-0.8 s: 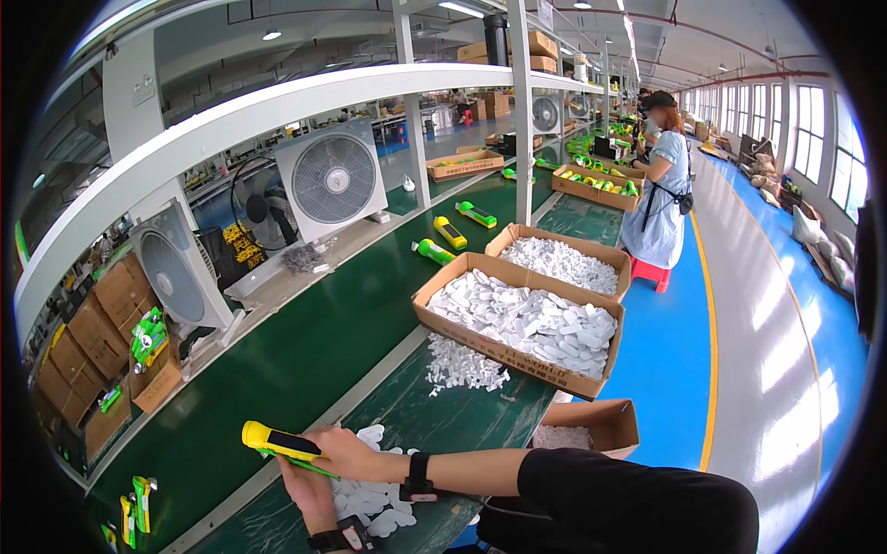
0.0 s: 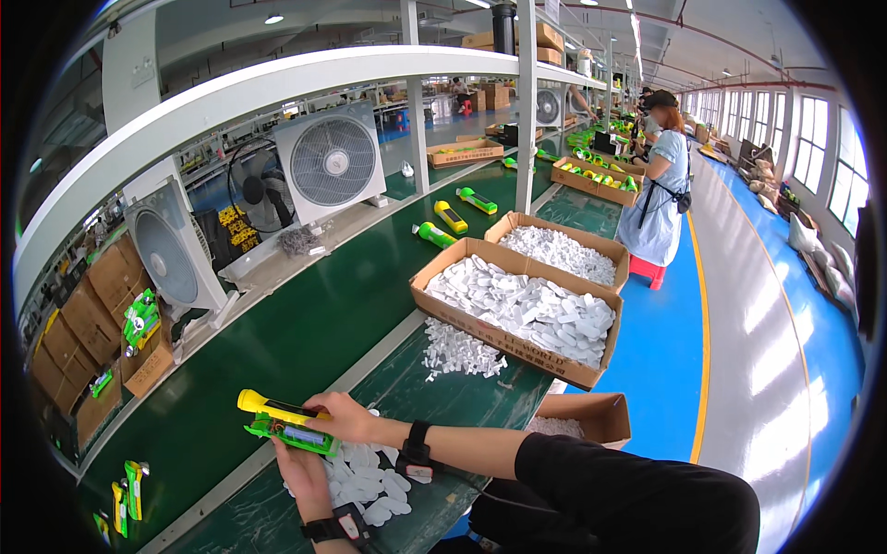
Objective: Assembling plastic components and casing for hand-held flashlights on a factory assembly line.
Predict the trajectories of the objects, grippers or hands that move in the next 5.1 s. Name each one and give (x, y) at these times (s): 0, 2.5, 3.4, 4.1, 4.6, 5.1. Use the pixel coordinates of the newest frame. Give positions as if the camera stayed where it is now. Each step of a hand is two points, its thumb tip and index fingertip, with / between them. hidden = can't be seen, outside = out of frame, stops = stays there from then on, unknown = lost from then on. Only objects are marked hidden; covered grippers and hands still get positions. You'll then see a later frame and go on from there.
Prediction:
yellow-topped green flashlight: (286, 421) (293, 435) (304, 427) (279, 428) (301, 431) (296, 436)
white oval plastic cover: hidden hidden (287, 412) (278, 441) stops
left hand: (272, 435)/(285, 416) (287, 434)/(290, 418) (307, 422)/(298, 406) (300, 430)/(297, 415) (308, 433)/(303, 417) (284, 434)/(295, 416)
right hand: (311, 424)/(308, 408) (380, 481)/(376, 480) (292, 407)/(292, 400) (290, 439)/(290, 436) (320, 429)/(320, 418) (327, 449)/(325, 427)

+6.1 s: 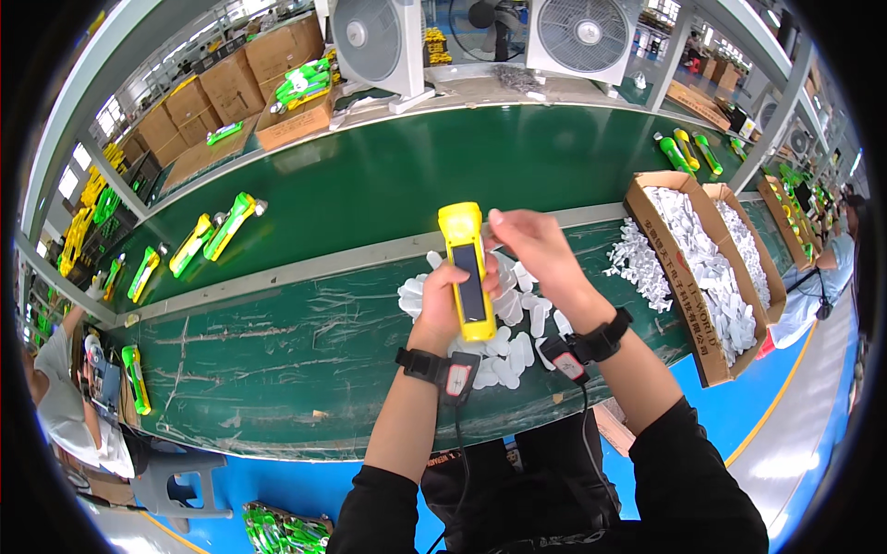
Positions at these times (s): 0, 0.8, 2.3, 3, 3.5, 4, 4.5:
yellow-topped green flashlight: (467, 271) (530, 263) (531, 254) (481, 254) (510, 250) (513, 261) (476, 264)
white oval plastic cover: hidden (453, 246) (464, 237) hidden hidden (449, 249) (475, 251)
small white plastic switch: hidden hidden (486, 248) (469, 236) hidden hidden hidden
left hand: (461, 274)/(486, 243) (451, 262)/(478, 248) (459, 249)/(467, 241) (484, 259)/(467, 222) (472, 262)/(453, 225) (430, 241)/(456, 229) (448, 238)/(478, 242)
right hand: (493, 218)/(491, 233) (587, 266)/(597, 261) (493, 259)/(499, 254) (467, 231)/(468, 235) (452, 231)/(462, 212) (463, 220)/(464, 214) (614, 192)/(570, 186)

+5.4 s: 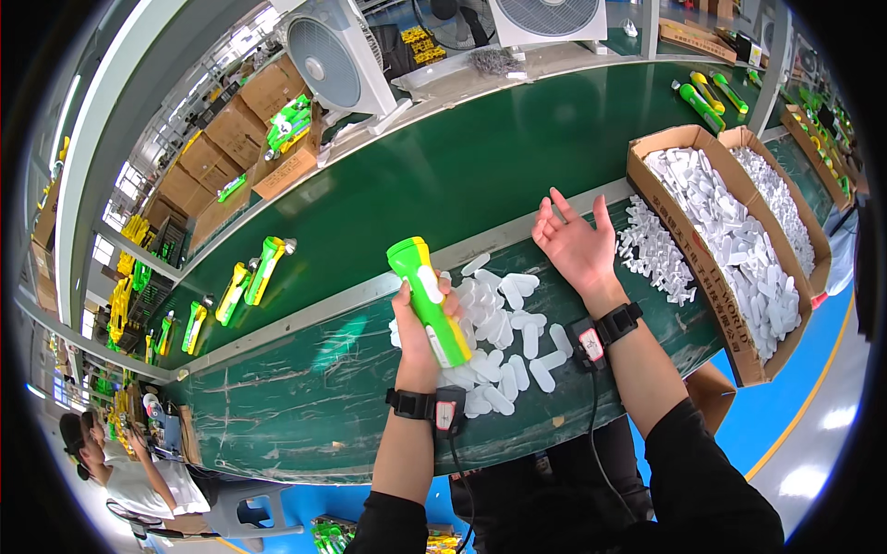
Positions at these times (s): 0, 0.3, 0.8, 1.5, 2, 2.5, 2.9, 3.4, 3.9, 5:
yellow-topped green flashlight: (428, 302) (432, 302) (426, 307) (536, 285) (429, 179) (437, 173) stops
green-topped yellow flashlight: (263, 270) (263, 270) (263, 270) (263, 270) (263, 270) (263, 270) (263, 270) (263, 270) (278, 256) (400, 277)
white oval plastic cover: (430, 284) (430, 284) (430, 285) (438, 262) hidden hidden hidden hidden hidden hidden
left hand: (402, 279)/(435, 276) (405, 280)/(436, 273) (401, 287)/(434, 274) (408, 280)/(431, 256) (382, 197)/(377, 177) (411, 197)/(393, 163) (326, 203)/(294, 191) (309, 225)/(287, 216) (316, 238)/(306, 226) (403, 275)/(417, 252)
right hand: (600, 194)/(554, 191) (599, 197)/(553, 194) (598, 198)/(552, 195) (587, 203)/(545, 197) (572, 202)/(532, 196) (572, 204)/(534, 197) (576, 204)/(538, 198) (575, 204)/(538, 201) (575, 204)/(539, 202) (583, 199)/(551, 199)

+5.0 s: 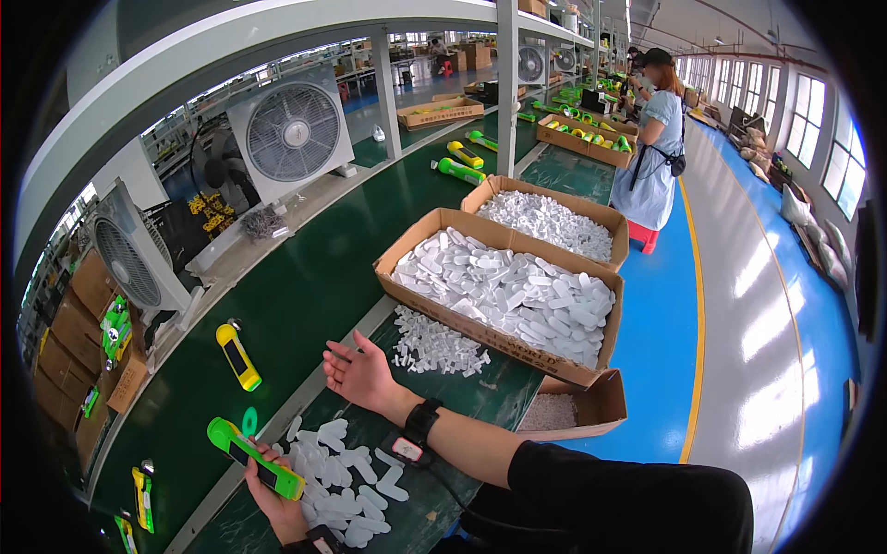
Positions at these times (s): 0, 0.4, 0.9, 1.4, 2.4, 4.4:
green-topped yellow flashlight: (255, 458) (243, 480) (219, 477) (228, 481) hidden hidden
left hand: (247, 459)/(250, 436) (250, 457)/(250, 435) (246, 444)/(251, 422) (239, 448)/(243, 427) (163, 535)/(163, 524) unknown
right hand: (356, 333)/(331, 345) (271, 445)/(272, 415) (283, 454)/(269, 427) (280, 434)/(275, 428) (390, 352)/(384, 341) (405, 425)/(402, 399)

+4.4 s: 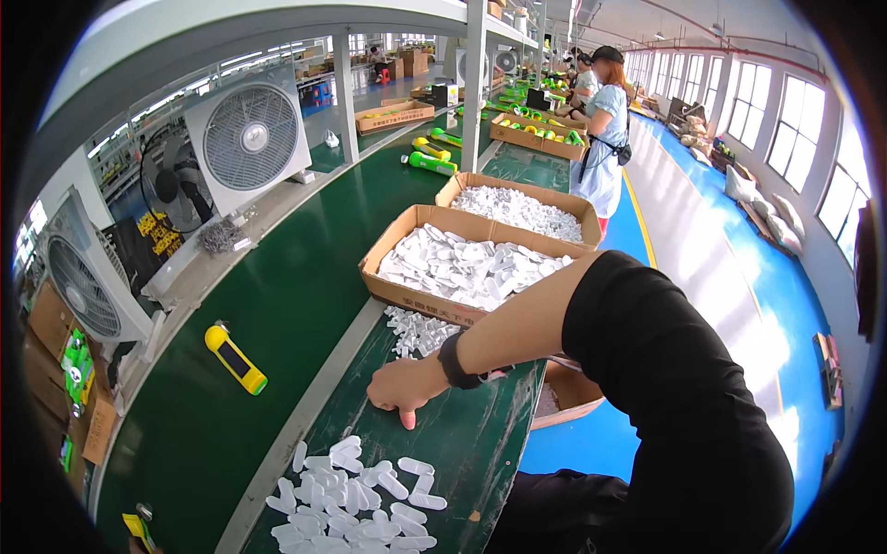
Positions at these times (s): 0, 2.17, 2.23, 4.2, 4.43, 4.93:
right hand: (412, 430)/(404, 403) (273, 470)/(256, 461) (275, 469)/(258, 460) (342, 511)/(333, 509) (322, 493)/(306, 490) (364, 408)/(341, 395)

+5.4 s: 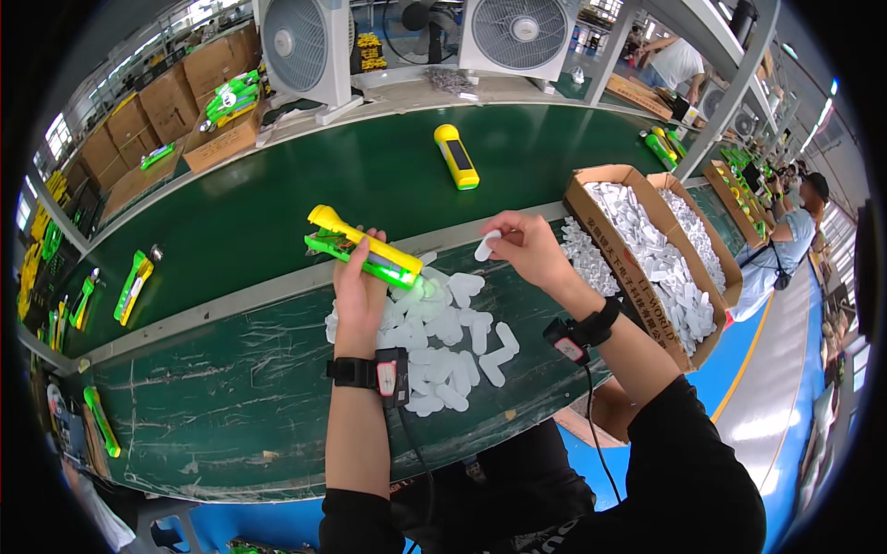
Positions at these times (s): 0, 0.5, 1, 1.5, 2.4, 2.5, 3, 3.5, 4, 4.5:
yellow-topped green flashlight: (364, 249) (373, 243) (367, 238) (369, 231) (378, 244) (379, 249) (380, 242) (381, 246) (394, 263) (401, 276)
white oval plastic cover: (486, 245) (433, 225) (359, 245) (365, 243) (355, 239) (354, 242) (364, 241) (366, 245) hidden hidden
left hand: (361, 241)/(362, 226) (389, 245)/(376, 223) (403, 251)/(382, 217) (410, 248)/(391, 219) (362, 234)/(383, 224) (363, 236)/(381, 224) (345, 233)/(378, 219) (348, 234)/(382, 218) (379, 242)/(405, 230) (393, 283)/(420, 258)
right hand: (493, 246)/(484, 232) (447, 234)/(448, 225) (371, 248)/(373, 239) (380, 248)/(384, 242) (407, 277)/(412, 251) (403, 287)/(408, 255) (406, 280)/(409, 250) (407, 286)/(415, 256) (406, 211)/(411, 228) (380, 223)/(400, 253)

